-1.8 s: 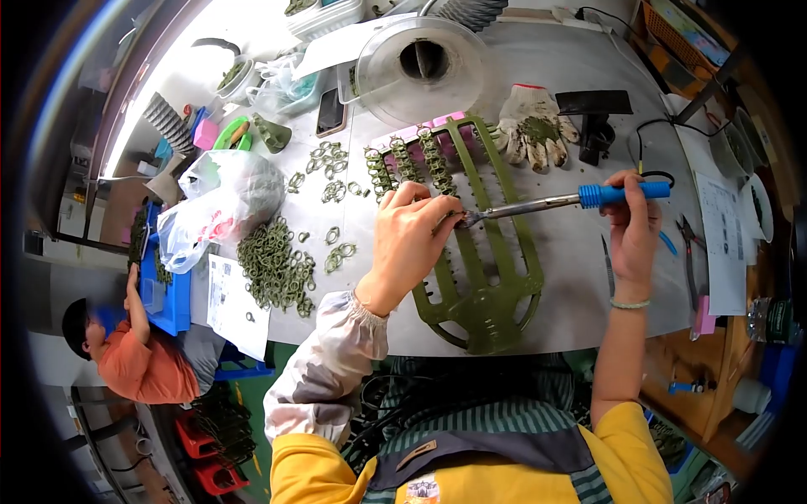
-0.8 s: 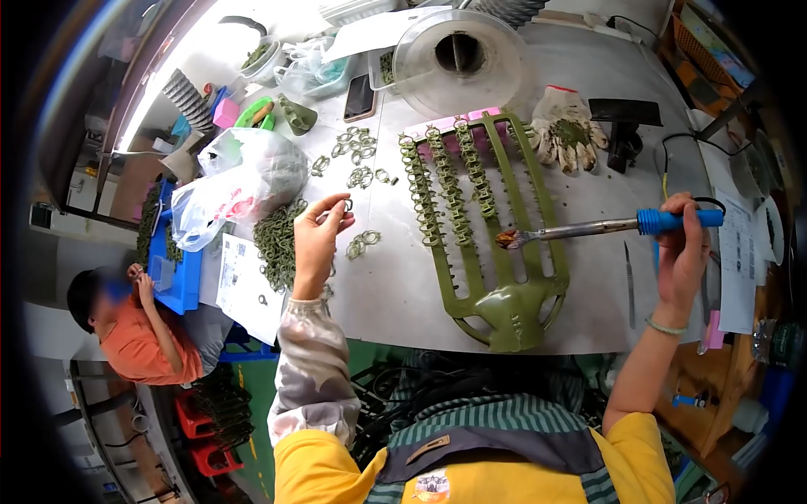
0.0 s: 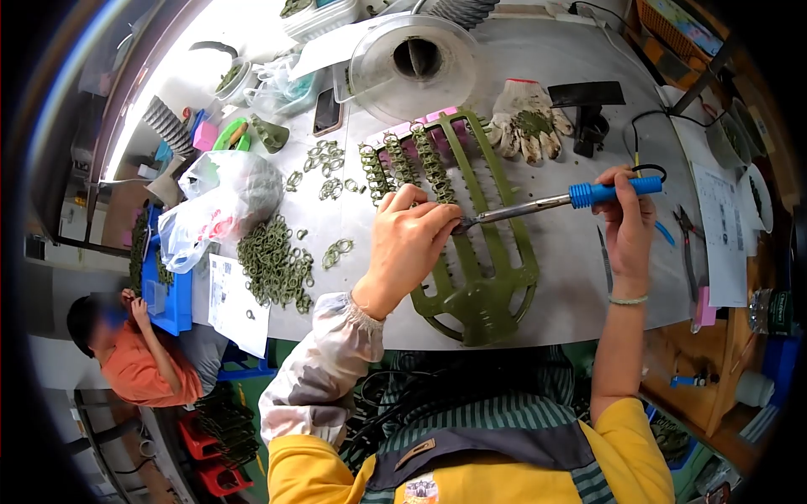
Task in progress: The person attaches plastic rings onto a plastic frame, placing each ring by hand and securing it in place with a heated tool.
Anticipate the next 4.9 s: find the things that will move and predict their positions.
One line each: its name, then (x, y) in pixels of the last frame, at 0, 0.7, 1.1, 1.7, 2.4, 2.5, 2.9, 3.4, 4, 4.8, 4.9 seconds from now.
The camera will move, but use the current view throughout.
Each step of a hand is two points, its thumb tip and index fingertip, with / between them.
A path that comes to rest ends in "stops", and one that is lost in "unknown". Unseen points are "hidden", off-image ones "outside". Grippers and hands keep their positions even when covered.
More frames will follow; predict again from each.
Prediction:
blue-handled soldering iron: (560, 200) (585, 220) (584, 222) (577, 216) (594, 222) (596, 225) (608, 206) (561, 119) (563, 121) (571, 137) (572, 136)
green plastic ring: hidden (348, 241) (336, 236) (458, 236) (456, 230) (456, 230) (456, 230) hidden hidden hidden hidden
green plastic ring: hidden hidden hidden hidden hidden hidden (337, 243) (444, 121) (455, 124) (443, 121) (443, 121)
green plastic ring: hidden hidden hidden hidden hidden hidden hidden hidden hidden (289, 178) (299, 160)
left hand: (455, 223)/(456, 214) (343, 252)/(347, 232) (334, 244)/(335, 230) (454, 238)/(456, 225) (405, 222)/(397, 202) (358, 235)/(356, 217) (330, 243)/(333, 230) (439, 117)/(437, 110) (447, 118)/(443, 101) (290, 179)/(286, 167) (301, 164)/(301, 154)
right hand: (624, 180)/(612, 178) (656, 190)/(641, 197) (657, 195)/(641, 200) (643, 192)/(629, 194) (665, 196)/(649, 201) (667, 197)/(652, 202) (682, 189)/(667, 187) (622, 110)/(611, 107) (626, 110)/(614, 105) (641, 121)/(627, 121) (641, 120)/(627, 119)

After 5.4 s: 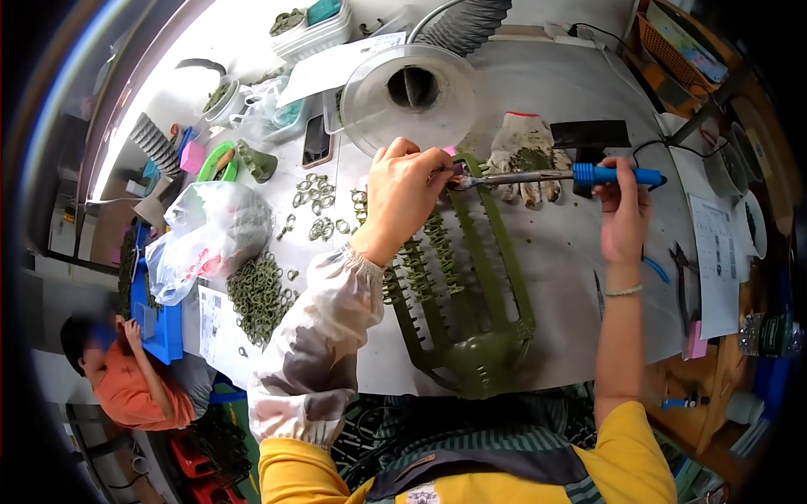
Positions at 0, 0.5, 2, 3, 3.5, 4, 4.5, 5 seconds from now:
blue-handled soldering iron: (561, 174) (575, 185) (566, 183) (583, 204) (582, 202) (571, 195) (568, 194) (586, 208)
green plastic ring: hidden hidden hidden (351, 223) (355, 196) (462, 199) (459, 198) (454, 197)
left hand: (447, 174)/(448, 164) (417, 151)/(413, 138) (454, 187)/(457, 177) (342, 236)/(351, 220) (354, 206)/(354, 191) (460, 197)/(462, 186) (459, 196)/(458, 190) (337, 203)/(334, 197)
right hand: (623, 165)/(613, 162) (643, 172)/(631, 170) (630, 174)/(619, 171) (658, 191)/(641, 190) (652, 190)/(637, 189) (632, 184)/(620, 180) (629, 183)/(616, 179) (658, 195)/(643, 195)

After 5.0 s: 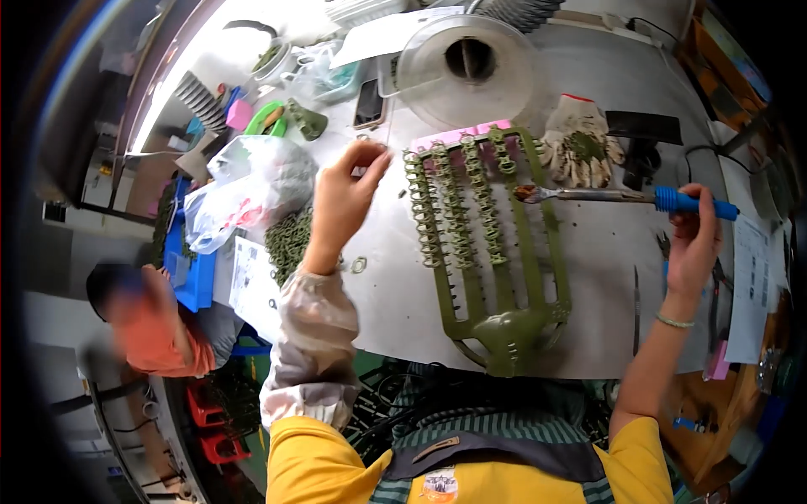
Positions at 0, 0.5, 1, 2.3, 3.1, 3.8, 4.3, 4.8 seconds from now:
blue-handled soldering iron: (636, 197) (633, 207) (637, 211) (642, 206) (639, 216) (638, 209) (642, 222) (645, 226)
green plastic ring: (359, 265) (357, 264) (350, 248) (510, 163) (508, 185) hidden hidden hidden
green plastic ring: hidden hidden hidden hidden hidden hidden (366, 177) (352, 209)
left hand: (388, 159)/(386, 153) (351, 255)/(353, 249) (366, 248)/(358, 243) (506, 172)/(504, 153) (449, 199)/(452, 185) (523, 197)/(525, 187) (367, 183)/(367, 166) (343, 203)/(347, 199)
right hand: (706, 196)/(691, 193) (708, 204)/(692, 199) (713, 211)/(696, 206) (710, 207)/(696, 201) (707, 213)/(695, 207) (700, 208)/(689, 203) (713, 218)/(698, 215) (719, 222)/(703, 218)

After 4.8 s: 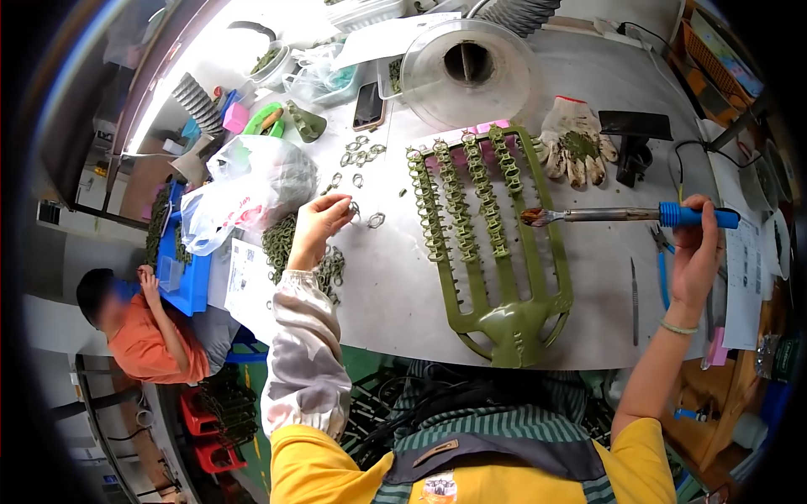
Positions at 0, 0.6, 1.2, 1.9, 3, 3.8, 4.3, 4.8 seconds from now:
blue-handled soldering iron: (641, 214) (635, 210) (641, 211) (643, 222) (643, 226) (645, 233) (637, 225) (646, 235)
green plastic ring: (353, 208) (519, 202) (524, 204) (517, 197) hidden hidden hidden hidden
green plastic ring: (358, 180) (358, 180) (358, 180) (354, 179) (531, 212) (524, 218) hidden hidden
green plastic ring: (376, 220) (376, 220) (376, 220) (376, 220) (376, 220) (414, 204) (537, 229) (534, 230)
left hand: (345, 201)/(349, 197) (512, 208)/(515, 195) (526, 202)/(527, 189) (352, 175)/(352, 168) (529, 211)/(530, 196) (417, 208)/(414, 191) (536, 229)/(537, 222) (534, 228)/(536, 214)
right hand: (710, 206)/(695, 204) (696, 203)/(684, 200) (701, 206)/(689, 203) (710, 215)/(697, 213) (707, 216)/(693, 215) (713, 228)/(699, 224) (695, 219)/(685, 215) (708, 226)/(696, 222)

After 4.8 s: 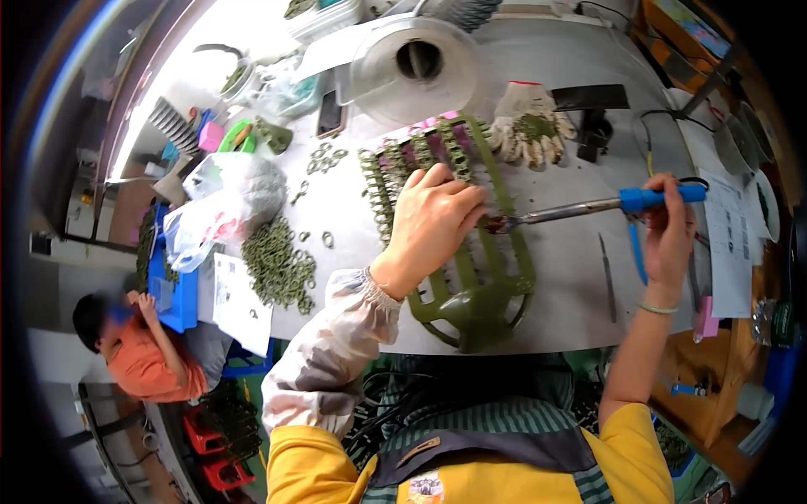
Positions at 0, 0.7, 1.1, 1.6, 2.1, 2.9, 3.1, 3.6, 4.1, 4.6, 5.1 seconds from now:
blue-handled soldering iron: (603, 204) (601, 214) (607, 213) (590, 205) (610, 222) (616, 226) (613, 222) (600, 217) (626, 227) (641, 201) (619, 151)
green plastic ring: (328, 239) (320, 232) (432, 229) (487, 226) (479, 219) (479, 219) hidden hidden hidden hidden hidden
green plastic ring: (304, 186) (304, 186) (304, 186) (304, 186) (304, 186) (329, 193) (448, 231) (493, 239) (488, 234) stops
left hand: (480, 210)/(481, 196) (318, 231)/(318, 226) (422, 236)/(432, 222) (488, 223)/(488, 215) (423, 182)/(424, 167) (323, 192)/(327, 185) (434, 236)/(442, 221) (490, 239)/(489, 231) (486, 234)/(491, 215) (337, 155)/(333, 149) (336, 144)/(337, 129)
right hand: (671, 187)/(657, 184) (677, 194)/(661, 194) (677, 197)/(664, 194) (651, 189)/(640, 187) (679, 196)/(664, 199) (690, 206)/(673, 210) (682, 204)/(669, 205) (663, 201)/(649, 200) (690, 212)/(678, 212) (713, 191)/(699, 187) (687, 147)/(674, 143)

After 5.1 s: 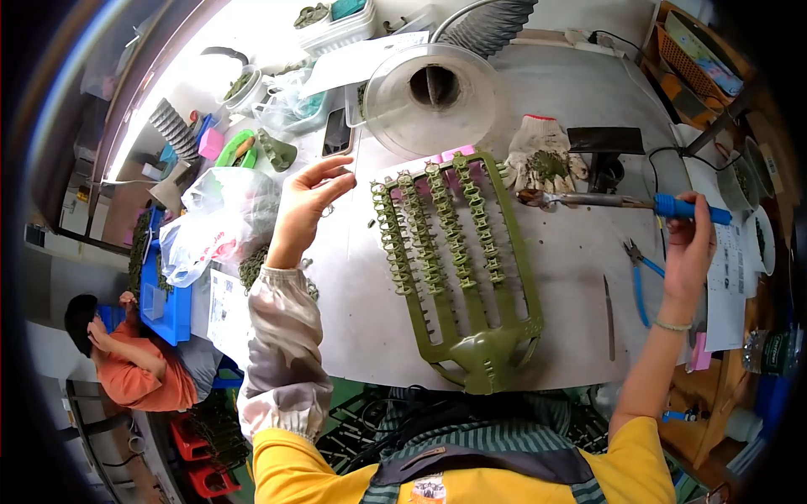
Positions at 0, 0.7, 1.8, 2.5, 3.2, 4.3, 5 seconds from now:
blue-handled soldering iron: (634, 203) (596, 168) (618, 193) (596, 173) (619, 198) (608, 187) (622, 201)
green plastic ring: (352, 169) (493, 160) (485, 155) hidden hidden hidden hidden
green plastic ring: hidden hidden (335, 171) (497, 165) (492, 166) hidden hidden
green plastic ring: hidden hidden hidden hidden (323, 206) (503, 180) (498, 176)
left hand: (350, 177)/(350, 160) (494, 156)/(496, 148) (341, 180)/(340, 164) (498, 163)/(500, 154) (323, 204)/(309, 202) (505, 176)/(508, 168) (335, 159)/(339, 154)
right hand: (700, 204)/(688, 198) (652, 166)/(642, 162) (684, 190)/(671, 186) (651, 172)/(641, 167) (686, 195)/(675, 188) (665, 185)/(654, 181) (686, 200)/(674, 195)

